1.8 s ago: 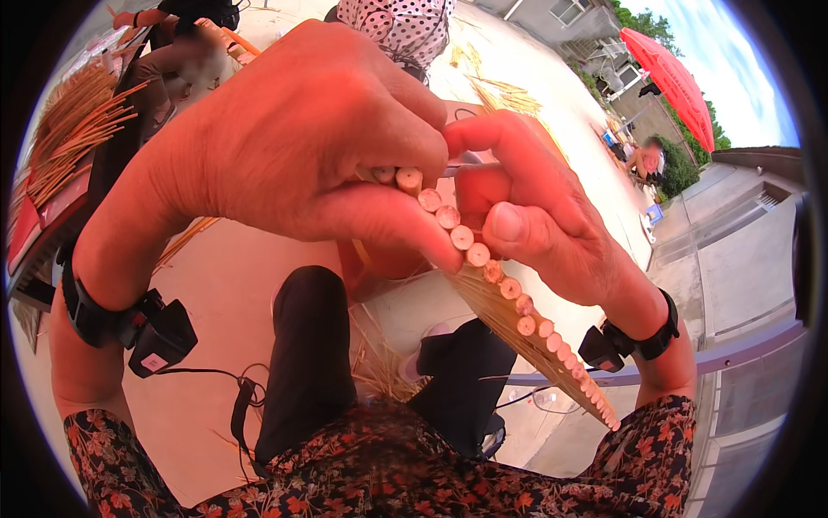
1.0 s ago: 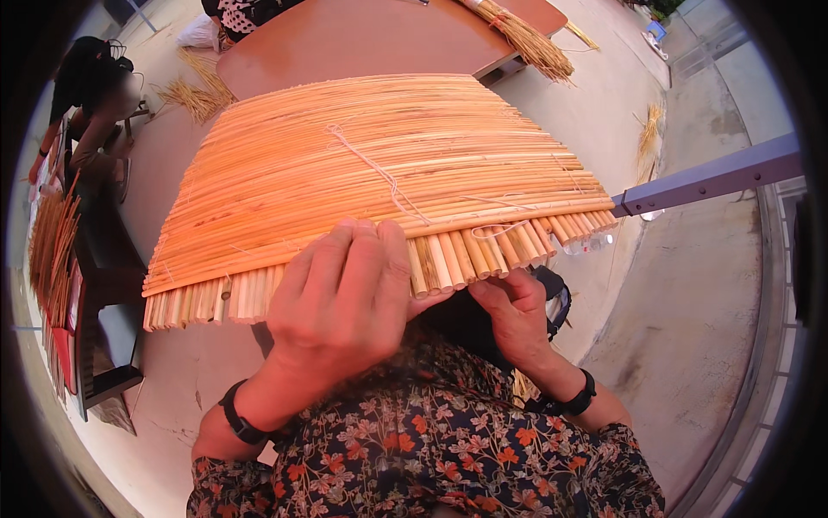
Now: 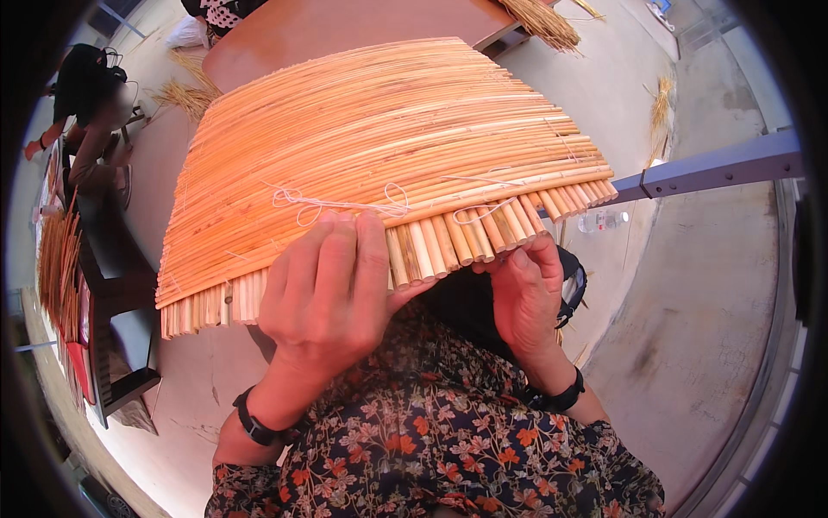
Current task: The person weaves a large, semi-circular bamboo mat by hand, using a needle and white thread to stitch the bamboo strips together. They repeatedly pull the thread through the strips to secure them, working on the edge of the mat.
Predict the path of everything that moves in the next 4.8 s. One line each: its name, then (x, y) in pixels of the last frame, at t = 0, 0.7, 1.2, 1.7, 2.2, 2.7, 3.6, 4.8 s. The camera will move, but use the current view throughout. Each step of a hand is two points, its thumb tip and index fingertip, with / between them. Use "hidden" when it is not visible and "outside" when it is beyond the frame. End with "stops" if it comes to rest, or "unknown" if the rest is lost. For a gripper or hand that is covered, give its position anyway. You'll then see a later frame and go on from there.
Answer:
woven bamboo mat: (373, 153) (385, 144) (366, 158) (364, 150) (378, 147) (384, 35) outside outside
white thread: (339, 203) (344, 195) (528, 295) (503, 284) (457, 263) (367, 223) hidden hidden
left hand: (421, 262)/(361, 218) (421, 257)/(362, 208) (420, 273)/(356, 228) (413, 280)/(348, 215) (411, 270)/(341, 216) (247, 91)/(228, 75) unknown
right hand: (513, 251)/(512, 245) (529, 231)/(504, 229) (594, 288)/(589, 294) (461, 239)/(440, 215) (489, 233)/(478, 206) (463, 187)/(453, 183) outside outside

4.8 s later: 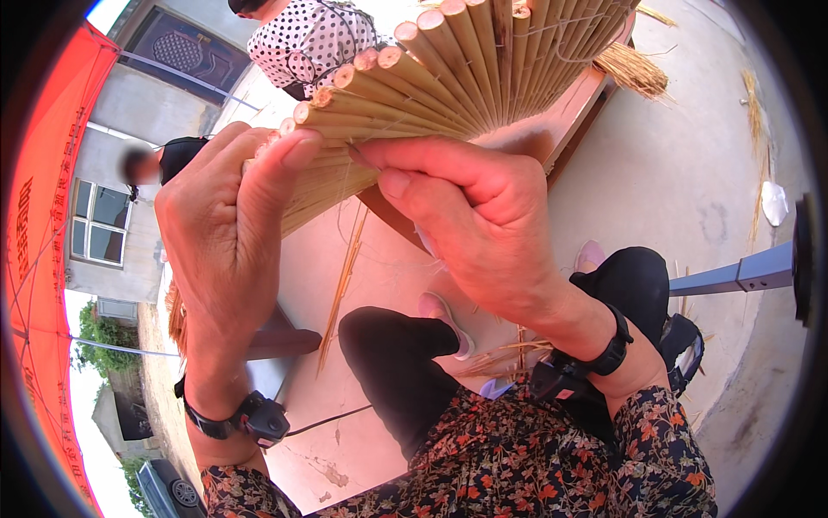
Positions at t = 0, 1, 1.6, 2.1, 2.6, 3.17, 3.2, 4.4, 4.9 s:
woven bamboo mat: (440, 84) (460, 298) (464, 298) (462, 300) (451, 304) (354, 235) (350, 230) (401, 156) (413, 151)
metal sewing needle: (354, 150) hidden hidden hidden hidden (477, 382) (479, 384) (349, 253) (358, 254)
white thread: hidden hidden hidden hidden hidden (395, 434) (389, 436) (344, 377) (367, 389)
left hand: (305, 134)/(284, 158) (492, 413)/(440, 364) (498, 414)/(451, 366) (488, 410)/(454, 371) (474, 406)/(441, 368) (341, 314)/(306, 288) (326, 305)/(296, 281) (269, 263)/(273, 247) (281, 267)/(278, 245)
right hand: (391, 175)/(359, 155) (517, 404)/(518, 386) unknown

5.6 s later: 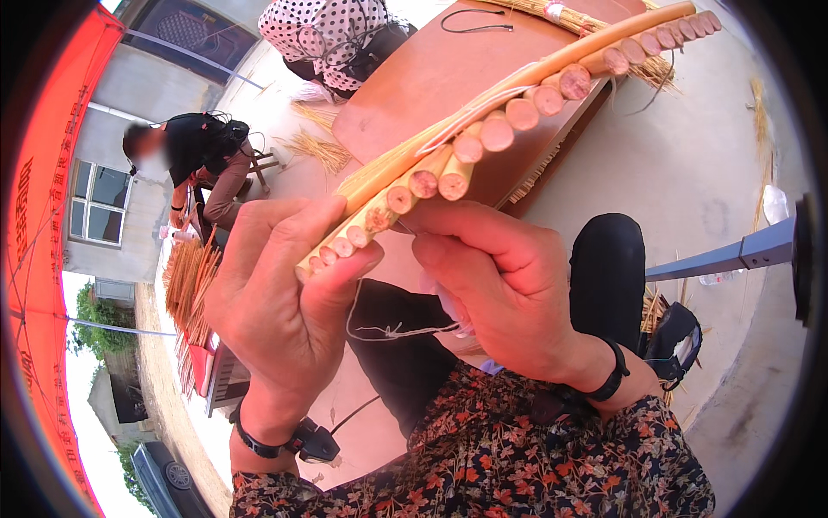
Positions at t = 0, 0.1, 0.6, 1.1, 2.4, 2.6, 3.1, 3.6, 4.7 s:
woven bamboo mat: (472, 123) (492, 178) (489, 262) (480, 265) (472, 266) (470, 263) (461, 265) (457, 245) (454, 248)
metal sewing needle: (405, 229) hidden hidden hidden hidden (495, 319) (489, 323) (503, 301) (502, 302)
white thread: (386, 333) (418, 345) hidden hidden hidden hidden hidden hidden hidden
left hand: (382, 242)/(334, 200) (440, 311)/(373, 242) (507, 392)/(453, 335) (504, 390)/(458, 339) (510, 377)/(477, 330) (514, 380)/(473, 330) (495, 371)/(474, 334) (504, 315)/(491, 307) (492, 311)/(482, 312)
right hand: (426, 244)/(396, 220) (462, 289)/(436, 279) (524, 393)/(516, 375) (524, 385)/(523, 365) (534, 384)/(528, 368) (532, 370)/(527, 341) (553, 427)/(550, 403) (514, 300)/(514, 296) (514, 298)/(514, 292)

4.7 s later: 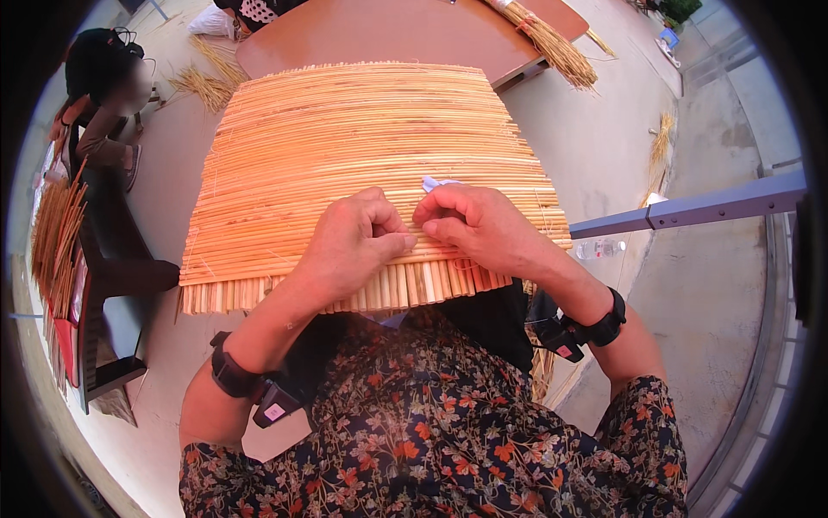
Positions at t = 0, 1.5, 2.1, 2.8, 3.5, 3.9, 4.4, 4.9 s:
woven bamboo mat: (369, 168) (336, 171) (325, 200) (356, 193) (359, 200) stops
metal sewing needle: (417, 231) hidden hidden (422, 244) (427, 255) stops
white thread: hidden (540, 67) (314, 187) (329, 187) (335, 201) stops
left hand: (407, 239)/(393, 241) (427, 193)/(411, 197) (358, 320)/(320, 279) (356, 289)/(374, 261) (350, 296)/(375, 266) (350, 302)/(379, 267) stops
right hand: (432, 225)/(428, 222) outside (446, 144)/(455, 148) (441, 240)/(434, 241) (450, 250)/(442, 248) (444, 255)/(437, 251) (451, 254)/(433, 250) (457, 251)/(434, 250)

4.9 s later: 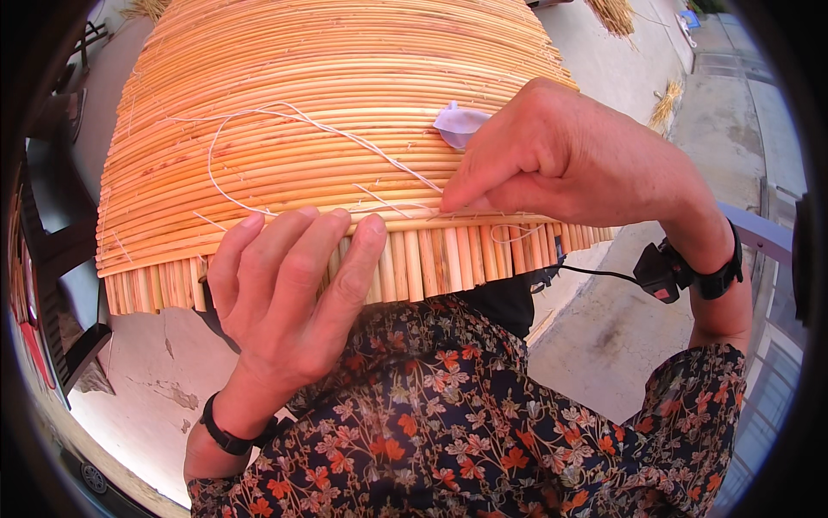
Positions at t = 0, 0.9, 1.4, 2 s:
woven bamboo mat: (336, 117) (332, 105) (589, 244) (566, 400)
metal sewing needle: (441, 211) (458, 178) hidden hidden
white thread: (298, 117) (273, 99) hidden hidden
left hand: (322, 263)/(372, 224) (376, 237)/(380, 183) (728, 286)/outside unknown
right hand: (490, 203)/(456, 198) (502, 161)/(481, 173) outside outside

